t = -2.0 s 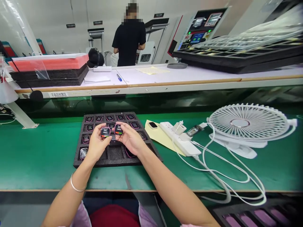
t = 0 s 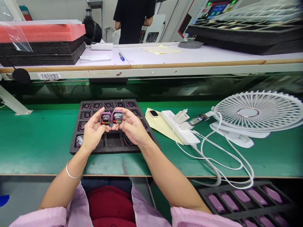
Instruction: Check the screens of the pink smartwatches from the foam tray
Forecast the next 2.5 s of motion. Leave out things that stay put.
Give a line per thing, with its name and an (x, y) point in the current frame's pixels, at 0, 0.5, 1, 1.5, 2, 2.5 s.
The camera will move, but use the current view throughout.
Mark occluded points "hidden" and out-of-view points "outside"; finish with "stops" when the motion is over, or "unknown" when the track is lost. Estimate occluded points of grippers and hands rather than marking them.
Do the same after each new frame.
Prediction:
pink smartwatch: (106, 118) (100, 126) (88, 140) (105, 128) (106, 131) (106, 132)
pink smartwatch: (118, 117) (124, 122) (136, 131) (116, 127) (117, 130) (117, 131)

